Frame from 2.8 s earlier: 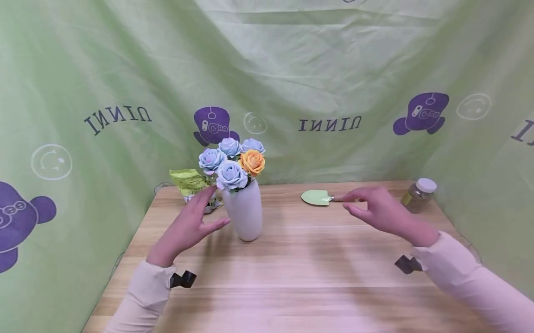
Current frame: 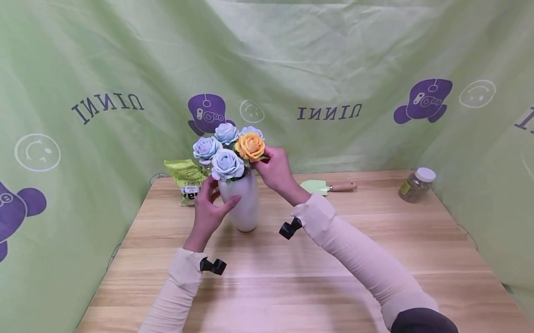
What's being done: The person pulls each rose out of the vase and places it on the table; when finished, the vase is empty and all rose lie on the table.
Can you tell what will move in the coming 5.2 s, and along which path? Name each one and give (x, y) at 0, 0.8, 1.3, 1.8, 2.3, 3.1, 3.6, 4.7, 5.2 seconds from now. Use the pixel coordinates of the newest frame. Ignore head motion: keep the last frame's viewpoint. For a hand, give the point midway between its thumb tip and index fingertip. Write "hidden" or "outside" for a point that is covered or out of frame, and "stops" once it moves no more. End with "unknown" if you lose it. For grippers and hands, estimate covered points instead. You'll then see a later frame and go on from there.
orange rose: (250, 146) (257, 118) (267, 93) (283, 66) (309, 46) (393, 86) (412, 94) (322, 159) (301, 188)
right hand: (249, 155) (253, 126) (257, 106) (267, 85) (285, 68) (362, 89) (384, 94) (313, 172) (298, 203)

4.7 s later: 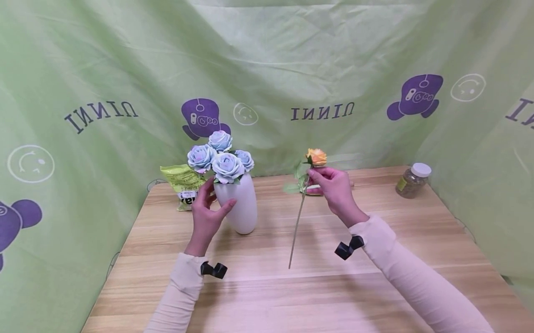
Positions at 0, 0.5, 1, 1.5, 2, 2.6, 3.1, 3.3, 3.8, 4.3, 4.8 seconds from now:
orange rose: (316, 158) (298, 189) (288, 202) (284, 211) (282, 213) stops
right hand: (308, 171) (295, 203) (288, 217) (283, 226) (281, 229) (287, 232) (282, 185) (273, 173) (250, 165) (243, 162) (244, 161)

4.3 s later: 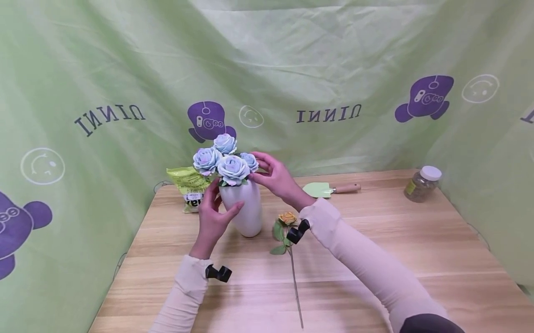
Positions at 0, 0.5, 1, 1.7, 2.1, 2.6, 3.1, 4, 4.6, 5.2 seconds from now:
light blue rose with bare stem: (249, 163) (249, 161) (252, 153) (251, 154) (249, 151) (255, 143) (275, 135) (296, 129) (313, 124) (332, 117)
right hand: (248, 165) (249, 163) (252, 156) (250, 156) (249, 151) (257, 145) (272, 136) (291, 130) (309, 123) (326, 116)

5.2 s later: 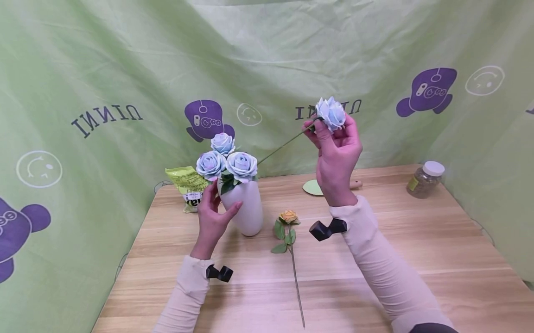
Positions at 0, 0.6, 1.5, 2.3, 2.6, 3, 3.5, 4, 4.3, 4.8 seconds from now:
light blue rose with bare stem: (330, 114) (356, 102) (355, 112) (317, 157) (311, 177) (306, 200) (306, 209) (306, 211) stops
right hand: (324, 112) (349, 101) (350, 112) (317, 162) (311, 183) (308, 204) (307, 214) (308, 217) (306, 220) (309, 223)

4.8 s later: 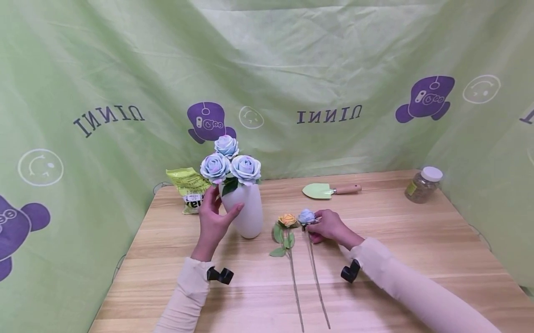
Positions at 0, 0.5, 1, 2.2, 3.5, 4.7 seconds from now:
light blue rose with leaves: (246, 169) (246, 169) (246, 169) (246, 169) (248, 166) (260, 157)
right hand: (309, 226) (311, 222) (310, 196) (259, 168) (247, 171) (260, 160)

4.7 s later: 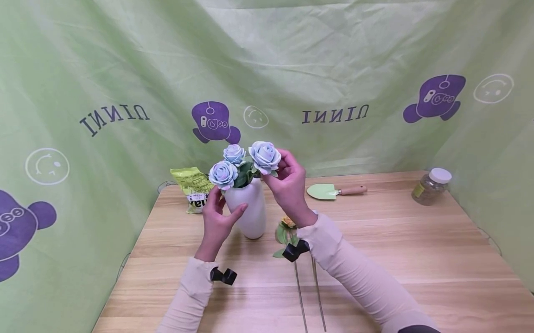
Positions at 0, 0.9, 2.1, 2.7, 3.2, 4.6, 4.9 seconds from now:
light blue rose with leaves: (264, 157) (278, 148) (292, 147) (297, 140) (313, 131) (382, 126) (391, 126)
right hand: (265, 161) (274, 153) (287, 149) (292, 143) (305, 134) (368, 126) (376, 128)

